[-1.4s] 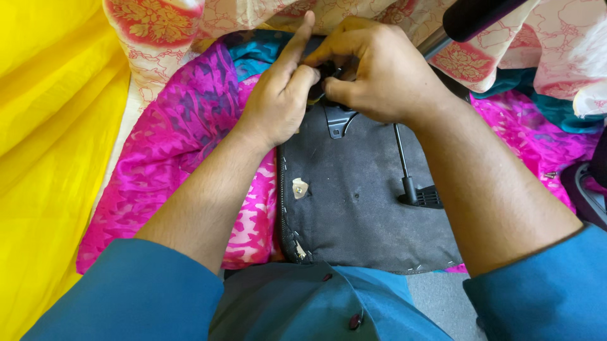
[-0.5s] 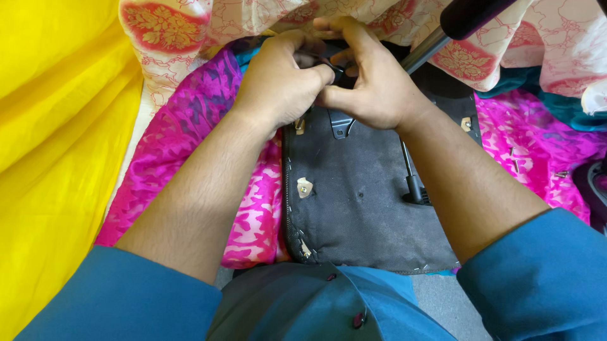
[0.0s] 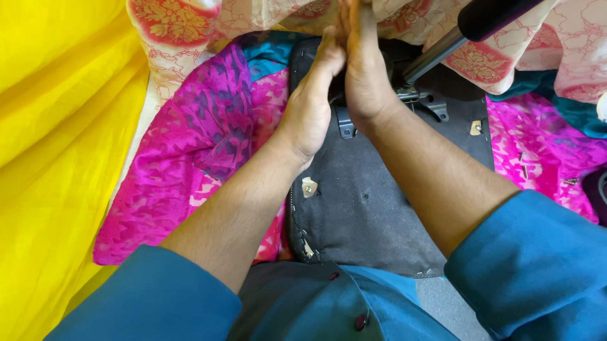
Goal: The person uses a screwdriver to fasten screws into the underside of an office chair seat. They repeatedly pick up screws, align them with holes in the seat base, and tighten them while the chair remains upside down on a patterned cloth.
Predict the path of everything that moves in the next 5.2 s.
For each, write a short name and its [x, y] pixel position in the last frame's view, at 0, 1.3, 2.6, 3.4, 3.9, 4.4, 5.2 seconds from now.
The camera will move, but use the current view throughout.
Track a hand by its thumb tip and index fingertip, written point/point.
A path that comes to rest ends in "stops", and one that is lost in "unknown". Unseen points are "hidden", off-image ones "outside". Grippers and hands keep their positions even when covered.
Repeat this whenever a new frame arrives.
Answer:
black and yellow screwdriver: hidden [317, 82] [330, 77] [325, 87] [338, 95] [321, 84] [318, 92]
left hand: [329, 54]/[332, 29] [318, 65]/[317, 36] [355, 75]/[329, 65] [313, 40]/[293, 19] [347, 35]/[325, 38] [326, 70]/[331, 44] [323, 6]/outside
right hand: [373, 7]/outside [362, 43]/[350, 16] [322, 94]/[342, 69] [346, 78]/[323, 41] [326, 110]/[336, 69] [366, 57]/[353, 25] [318, 103]/[326, 59]

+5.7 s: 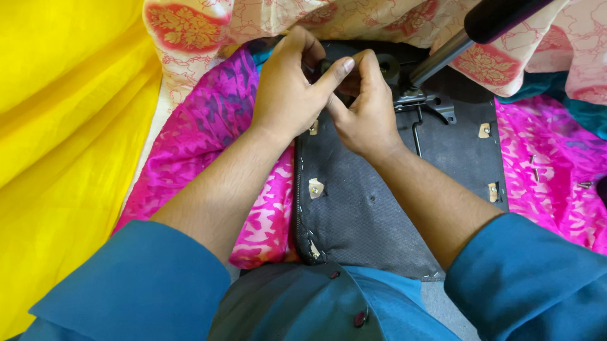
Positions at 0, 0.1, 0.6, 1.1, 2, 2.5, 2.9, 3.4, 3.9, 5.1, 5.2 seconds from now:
black and yellow screwdriver: [322, 83] [328, 82] [324, 88] [320, 93] [325, 105] [330, 110] [327, 105] [333, 103] [337, 101] stops
left hand: [347, 63]/[313, 59] [348, 72]/[322, 65] [346, 76]/[339, 44] [322, 25]/outside [333, 90]/[312, 29] [285, 119]/[296, 106] [306, 146]/[312, 124] [315, 159]/[315, 125] [319, 163]/[316, 125] stops
right hand: [321, 89]/[342, 71] [323, 90]/[344, 73] [376, 25]/[347, 3] [325, 96]/[326, 54] [333, 103]/[324, 67] [327, 105]/[324, 74] [323, 108]/[318, 66] [333, 108]/[322, 66] [338, 109]/[327, 64] [329, 98]/[330, 56] [327, 100]/[324, 59]

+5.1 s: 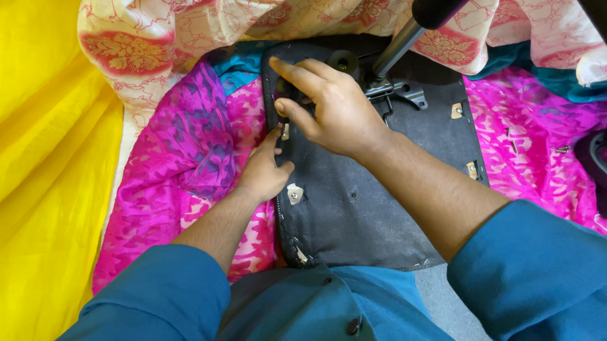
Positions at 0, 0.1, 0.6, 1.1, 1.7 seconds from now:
black and yellow screwdriver: [284, 102] [284, 104] [291, 107] [303, 103] [343, 149]
small metal screw: [285, 132] [285, 132] [287, 132] [289, 131] [294, 158]
left hand: [291, 166]/[278, 125] [291, 166]/[278, 125] [292, 166]/[279, 124] [293, 159]/[284, 127] [288, 161]/[294, 155]
right hand: [278, 106]/[269, 63] [277, 107]/[265, 66] [287, 112]/[271, 67] [302, 98]/[305, 64] [369, 148]/[376, 134]

